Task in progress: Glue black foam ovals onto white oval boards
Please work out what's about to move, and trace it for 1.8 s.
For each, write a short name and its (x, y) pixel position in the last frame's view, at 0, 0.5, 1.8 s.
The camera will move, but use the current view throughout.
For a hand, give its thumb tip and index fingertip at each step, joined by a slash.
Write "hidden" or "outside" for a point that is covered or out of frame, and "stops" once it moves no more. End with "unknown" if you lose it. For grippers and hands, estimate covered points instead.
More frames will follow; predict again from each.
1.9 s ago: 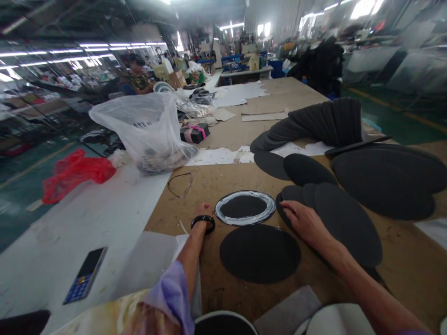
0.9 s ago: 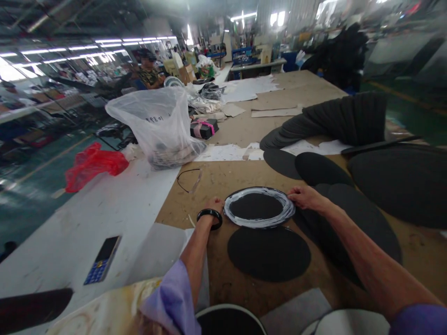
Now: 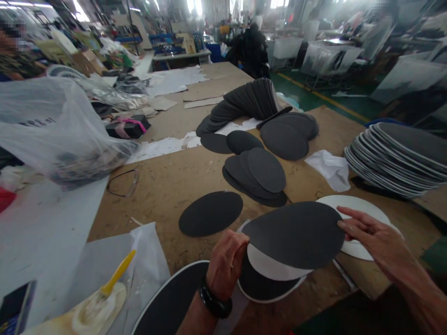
black foam oval with glue: (293, 234) (303, 250) (287, 246)
left hand: (245, 244)/(251, 244) (258, 260)/(255, 256) (251, 274)/(249, 275)
right hand: (338, 222)/(337, 211) (352, 249)/(353, 247) (320, 231)/(319, 232)

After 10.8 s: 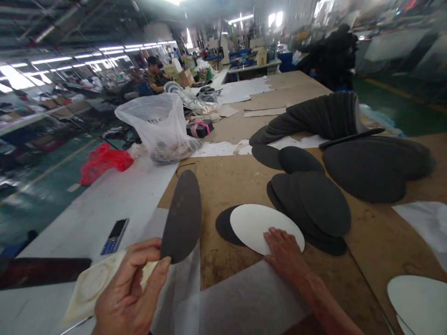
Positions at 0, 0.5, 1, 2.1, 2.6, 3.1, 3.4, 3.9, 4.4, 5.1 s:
black foam oval with glue: (182, 219) (182, 247) (192, 288) (259, 273) (263, 262) (264, 264) (264, 263) (261, 261) stops
white oval board: (265, 229) (266, 240) (265, 266) (269, 239) stops
left hand: (167, 260)/(160, 262) (169, 259)/(169, 260) (157, 284)/(164, 263) (218, 251)/(215, 249) (221, 239)/(224, 241) (225, 242)/(223, 239) stops
right hand: (270, 252)/(264, 234) (271, 276)/(260, 272) (262, 256)/(259, 251) (308, 286)/(311, 291) (307, 279)/(309, 283) (308, 280)/(313, 284) (309, 281)/(313, 286) (308, 277)/(308, 282) stops

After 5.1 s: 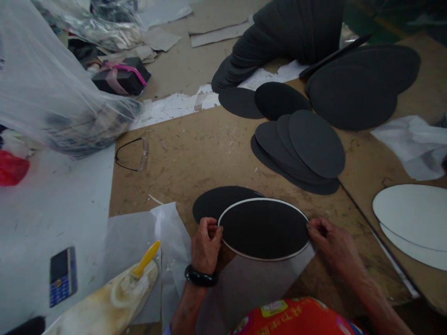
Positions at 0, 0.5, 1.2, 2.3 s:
left hand: (221, 226)/(217, 223) (220, 226)/(218, 224) (221, 226)/(218, 226) (259, 229)/(250, 205)
right hand: (311, 228)/(309, 229) (311, 229)/(310, 230) (309, 228)/(309, 232) (292, 227)/(290, 220)

